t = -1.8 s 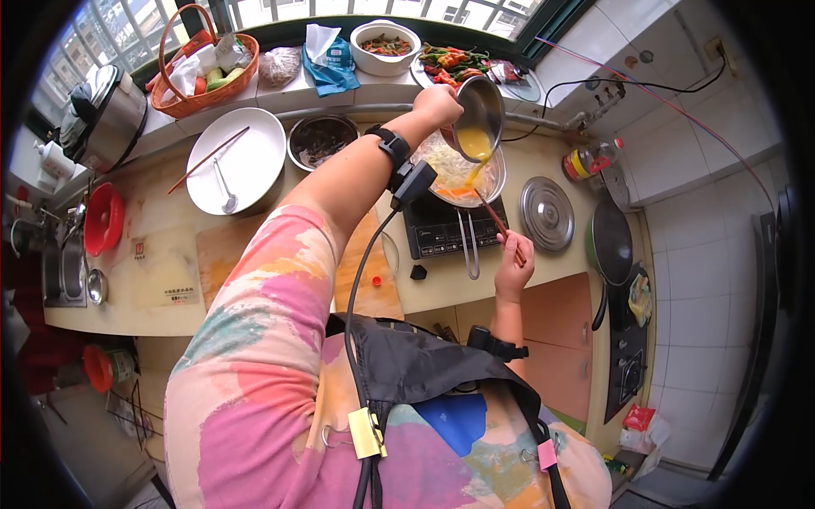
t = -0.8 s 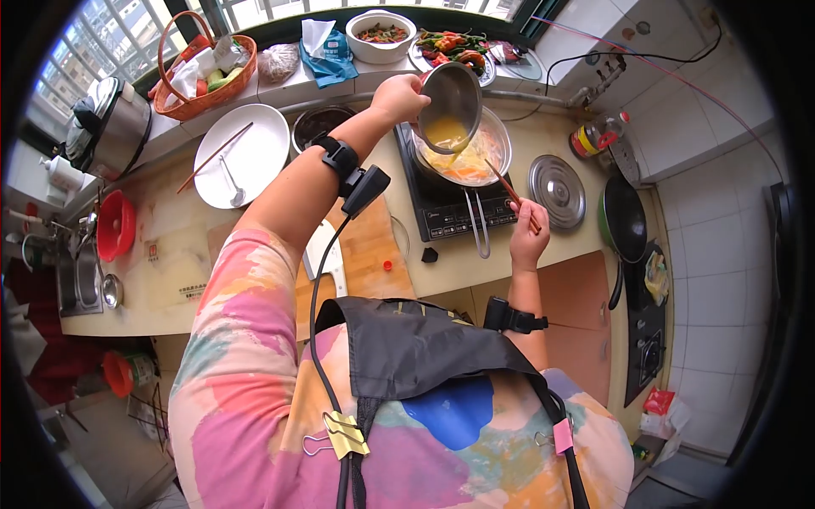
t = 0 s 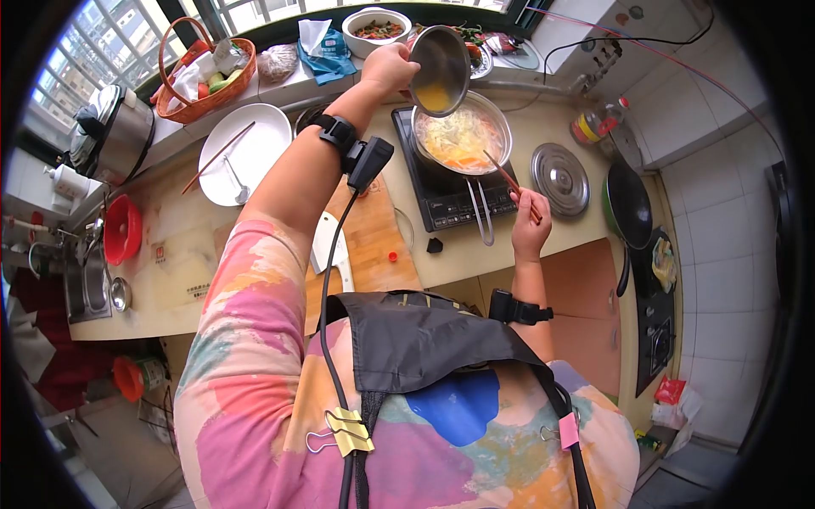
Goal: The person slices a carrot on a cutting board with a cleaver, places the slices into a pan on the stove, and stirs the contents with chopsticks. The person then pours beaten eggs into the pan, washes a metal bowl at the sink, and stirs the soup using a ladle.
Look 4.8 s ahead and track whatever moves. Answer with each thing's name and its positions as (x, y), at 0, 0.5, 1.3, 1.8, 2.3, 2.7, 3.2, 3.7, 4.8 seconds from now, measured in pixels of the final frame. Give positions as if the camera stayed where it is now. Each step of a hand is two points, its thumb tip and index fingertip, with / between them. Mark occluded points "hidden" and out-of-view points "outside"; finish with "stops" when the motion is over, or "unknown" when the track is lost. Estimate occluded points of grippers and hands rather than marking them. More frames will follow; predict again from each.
red metal bowl with steel interior: (438, 71) (448, 69) (488, 69) (476, 59) (484, 68) (488, 85) (494, 83) (504, 67) (502, 60)
left hand: (417, 66)/(407, 62) (427, 65)/(418, 62) (473, 72)/(464, 66) (448, 68)/(442, 64) (446, 86)/(444, 82) (448, 102)/(447, 97) (454, 95)/(455, 90) (456, 74)/(461, 69) (454, 63)/(457, 58)

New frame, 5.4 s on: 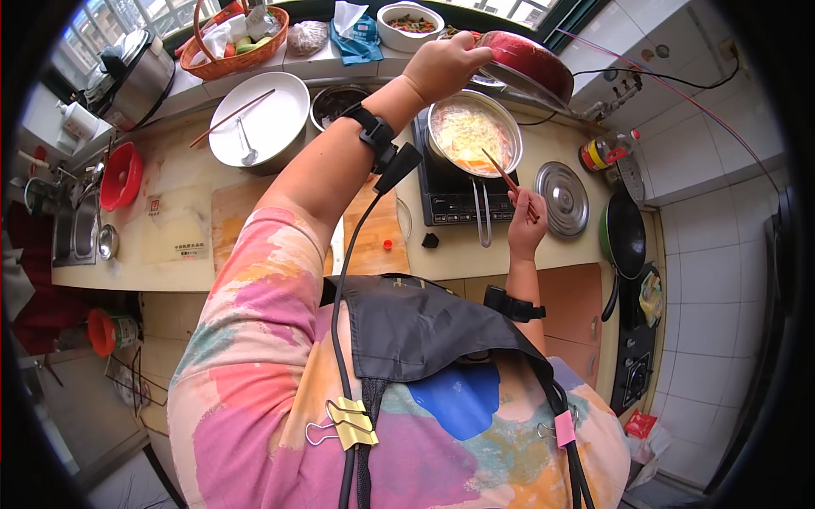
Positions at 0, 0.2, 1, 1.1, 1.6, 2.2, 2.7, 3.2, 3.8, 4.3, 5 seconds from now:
red metal bowl with steel interior: (526, 69) (524, 71) (505, 112) (501, 112) (490, 104) (488, 107) (480, 104) (455, 114) (448, 119) (283, 183) (239, 213)
pair of brown wooden chopsticks: (509, 182) (512, 180) (528, 161) (535, 164) (528, 160) (524, 162) (497, 168) (507, 168) (510, 174) (492, 168) (464, 189)
left hand: (482, 62)/(483, 58) (478, 64)/(479, 61) (470, 121)/(465, 121) (466, 117)/(461, 118) (457, 116)/(452, 117) (457, 120)/(449, 120) (459, 124)/(445, 127) (452, 126)/(446, 130) (420, 125)/(417, 127) (250, 208)/(253, 208) (211, 242)/(215, 240)
right hand: (524, 193)/(519, 190) (527, 193)/(521, 189) (535, 175)/(529, 166) (539, 177)/(533, 168) (533, 176)/(527, 167) (530, 179)/(524, 170) (505, 181)/(499, 174) (501, 185)/(500, 175) (509, 194)/(509, 183) (494, 192)/(495, 179) (474, 207)/(475, 196)

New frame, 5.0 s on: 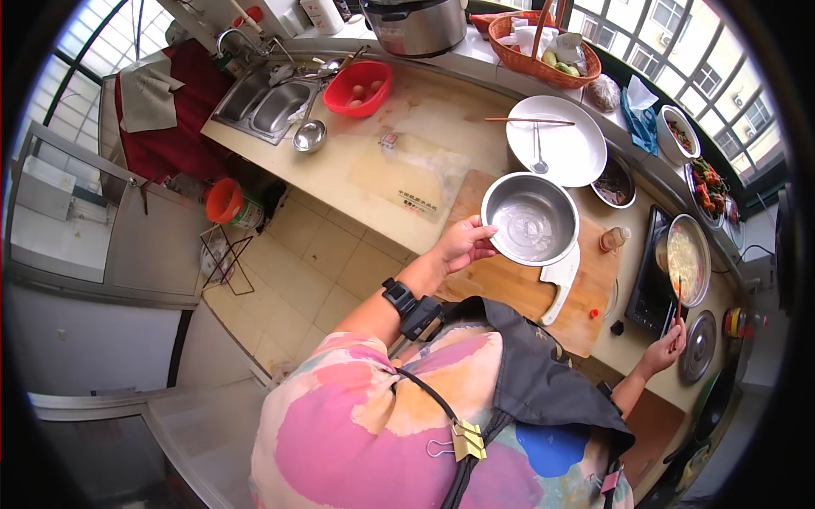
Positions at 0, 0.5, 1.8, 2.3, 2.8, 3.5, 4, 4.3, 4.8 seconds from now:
red metal bowl with steel interior: (530, 219) (512, 236) stops
pair of brown wooden chopsticks: (679, 309) (682, 326) (699, 299) (700, 296) (697, 297) (701, 324) (691, 342) (610, 291) (589, 254)
left hand: (494, 227)/(497, 227) (478, 244)/(483, 239) (435, 283)/(434, 283) (433, 277)/(433, 278) (437, 268)/(438, 269) (445, 254)/(445, 254) (455, 271)/(454, 269) (425, 280)/(424, 279) (344, 280)/(345, 280)
right hand: (679, 327)/(681, 318) (675, 348)/(678, 342) (700, 306)/(702, 301) (697, 317)/(698, 308) (695, 315)/(697, 309) (699, 346)/(702, 339) (685, 361)/(689, 356) (611, 326)/(613, 319) (579, 294)/(578, 277)

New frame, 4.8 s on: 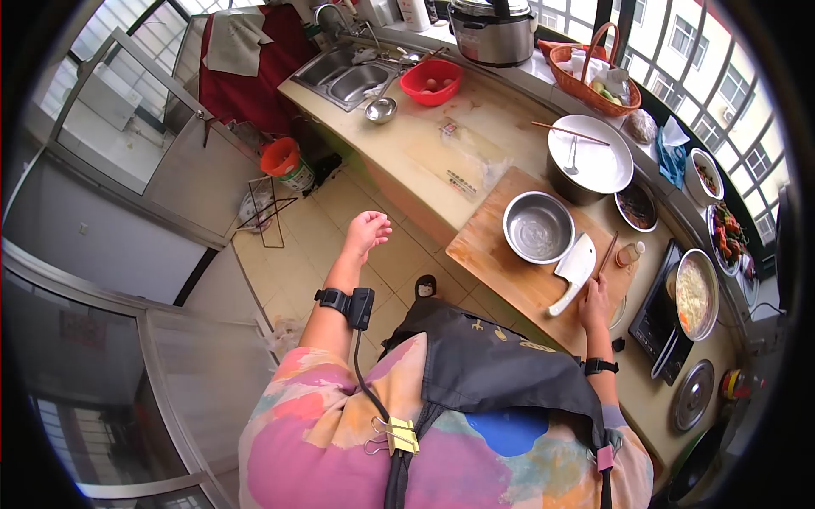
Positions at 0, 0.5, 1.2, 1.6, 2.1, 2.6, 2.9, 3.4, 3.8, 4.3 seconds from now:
long-handled steel ladle: (392, 60) (392, 60) (398, 70) (375, 38) (480, 219) (534, 402) (623, 419) (704, 368) (710, 347) (701, 349)
left hand: (383, 215)/(384, 217) (367, 85)/(366, 86) (393, 85)/(392, 84) (382, 44)/(387, 41) (484, 226)/(491, 239) (524, 337)/(528, 343) (542, 221)/(544, 225) (536, 200)/(539, 201) (486, 221)/(485, 221) (505, 223)/(505, 227)
right hand: (588, 296)/(589, 279) (600, 289)/(610, 276) (496, 180)/(504, 172) (475, 154)/(483, 143) (432, 265)/(474, 259) (507, 432)/(518, 425) (595, 458)/(604, 453) (699, 396)/(699, 390) (710, 363)/(709, 361) (698, 369)/(698, 366)

